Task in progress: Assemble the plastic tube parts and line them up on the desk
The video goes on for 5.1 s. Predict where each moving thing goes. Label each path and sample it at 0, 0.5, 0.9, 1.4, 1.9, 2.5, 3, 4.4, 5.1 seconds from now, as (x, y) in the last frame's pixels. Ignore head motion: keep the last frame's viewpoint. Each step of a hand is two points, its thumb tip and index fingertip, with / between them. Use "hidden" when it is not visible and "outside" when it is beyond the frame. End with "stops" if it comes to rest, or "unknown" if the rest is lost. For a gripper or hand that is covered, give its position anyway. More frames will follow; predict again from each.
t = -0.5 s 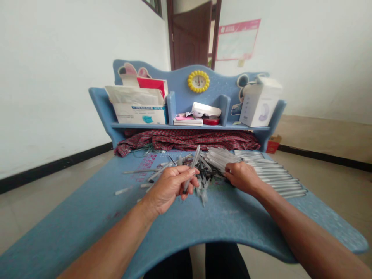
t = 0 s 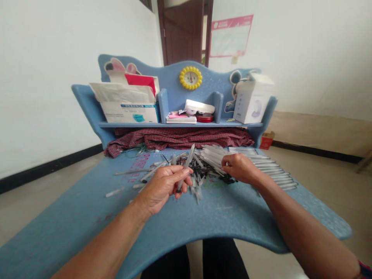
translucent pen barrel: (187, 167) (188, 168) (187, 168) (187, 168) (185, 166) (186, 168) (190, 171) (200, 179) (198, 177)
left hand: (191, 172)/(193, 176) (192, 173)/(194, 176) (192, 174)/(193, 178) (192, 173)/(193, 179) (190, 172)/(192, 177) (189, 171)/(192, 175) (193, 176)/(194, 184) (198, 187)/(194, 197) (195, 183)/(190, 195)
right hand: (223, 168)/(223, 169) (224, 172)/(223, 172) (219, 177)/(223, 177) (220, 176)/(222, 177) (213, 176)/(213, 177) (205, 185)/(204, 186) (216, 180)/(213, 180) (214, 174)/(215, 176) (212, 172)/(211, 173)

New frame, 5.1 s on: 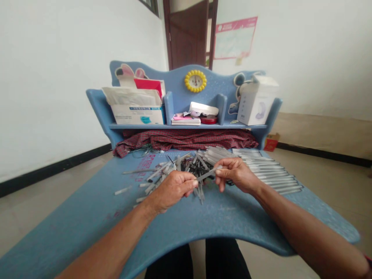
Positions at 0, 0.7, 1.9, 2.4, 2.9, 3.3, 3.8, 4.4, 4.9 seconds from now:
translucent pen barrel: (202, 177) (207, 169) hidden hidden hidden hidden hidden hidden hidden
translucent pen barrel: hidden hidden hidden hidden hidden hidden (194, 169) (184, 169) (179, 167)
clear pen cap: (216, 170) (221, 153) hidden hidden hidden hidden hidden hidden hidden
left hand: (199, 183)/(194, 194) (202, 177)/(202, 178) (198, 182)/(199, 189) (196, 179)/(197, 187) (193, 178)/(193, 188) (193, 180)/(191, 190) (194, 174)/(195, 178) (184, 165)/(183, 169) (180, 163)/(179, 168)
right hand: (216, 172)/(214, 173) (212, 162)/(210, 165) unknown

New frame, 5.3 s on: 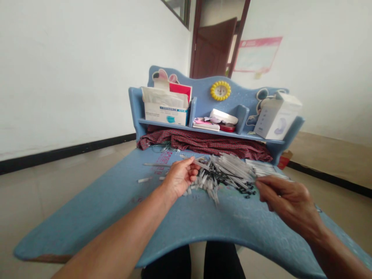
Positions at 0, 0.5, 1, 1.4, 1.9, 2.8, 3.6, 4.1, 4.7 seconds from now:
translucent pen barrel: (196, 163) (196, 162) (198, 162) (208, 166) (204, 163) (205, 166) stops
left hand: (195, 159)/(197, 163) (193, 159)/(195, 163) (197, 160)/(198, 164) (203, 162)/(205, 164) (201, 161)/(203, 163) (203, 163)/(205, 165) stops
right hand: (258, 185)/(254, 190) (257, 186)/(256, 192) (249, 184)/(246, 190) (221, 174)/(226, 182) (257, 202)/(254, 207) (218, 178)/(221, 182) (218, 180)/(221, 176) (220, 178)/(222, 190) (220, 181)/(221, 184)

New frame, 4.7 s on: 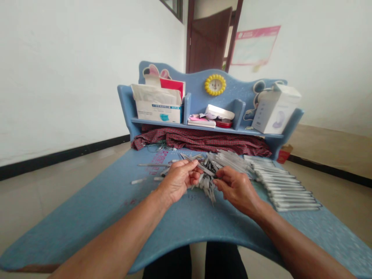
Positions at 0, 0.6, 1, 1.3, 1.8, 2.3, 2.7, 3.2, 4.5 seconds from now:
translucent pen barrel: (200, 167) (201, 166) (201, 166) (201, 165) (202, 165) (198, 165) (200, 176) (202, 181) (195, 173)
small black end plug: (214, 177) (215, 178) (215, 177) (218, 176) (219, 177) (212, 189) (207, 199) (195, 205) (185, 194)
left hand: (198, 163)/(198, 167) (199, 164)/(199, 167) (200, 163)/(200, 167) (202, 163)/(202, 166) (202, 164)/(203, 164) (199, 162)/(200, 167) (206, 170)/(207, 177) (209, 174)/(209, 181) (202, 164)/(204, 170)
right hand: (214, 181)/(216, 183) (213, 180)/(216, 186) (213, 178)/(216, 187) (218, 176)/(217, 187) (221, 174)/(219, 187) (230, 163)/(232, 171) (234, 173)/(237, 177) (248, 188)/(242, 189) (208, 189)/(210, 186)

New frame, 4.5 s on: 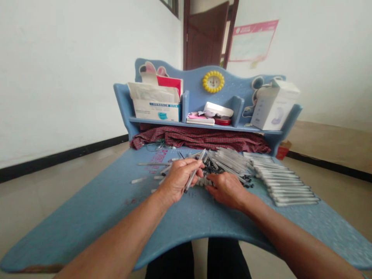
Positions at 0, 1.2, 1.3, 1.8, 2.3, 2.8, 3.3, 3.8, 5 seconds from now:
translucent pen barrel: (195, 170) (197, 172) (197, 173) (205, 183) (208, 184) (207, 186) (208, 178) (208, 175) hidden
clear pen cap: hidden hidden hidden (227, 163) (223, 175) (220, 178) (218, 168) (224, 153) hidden
small black end plug: (185, 191) (186, 192) (186, 193) (185, 200) hidden hidden hidden (195, 193) hidden
left hand: (202, 162)/(204, 168) (205, 165)/(205, 171) (205, 167)/(206, 173) (215, 179)/(214, 189) (217, 184)/(215, 194) (215, 185)/(213, 194) (214, 175)/(210, 186) (216, 171)/(212, 179) unknown
right hand: (209, 186)/(210, 184) (216, 175)/(216, 178) (220, 168)/(219, 174) (228, 161)/(228, 170) (225, 170)/(229, 180) (223, 174)/(224, 181) (221, 166)/(220, 173) (219, 162)/(219, 169) (273, 156)/(268, 160)

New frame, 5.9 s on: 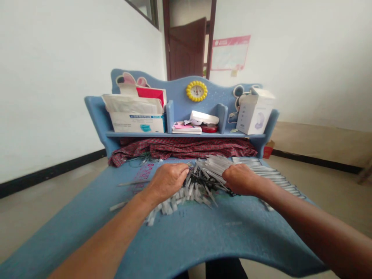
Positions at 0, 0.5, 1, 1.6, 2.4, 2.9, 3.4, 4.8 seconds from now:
translucent pen barrel: hidden hidden (188, 167) (188, 167) (189, 169) (188, 169) (186, 169) (170, 163)
left hand: (189, 172)/(191, 176) (193, 177)/(194, 180) (200, 171)/(200, 173) (195, 167)/(194, 172) (197, 170)/(196, 175) (196, 170)/(195, 175) (195, 170)/(193, 175) (178, 161)/(176, 166)
right hand: (227, 183)/(227, 182) (228, 180)/(230, 183) (202, 178)/(206, 185) (240, 193)/(236, 196) (226, 190)/(222, 191) (221, 184)/(220, 189) unknown

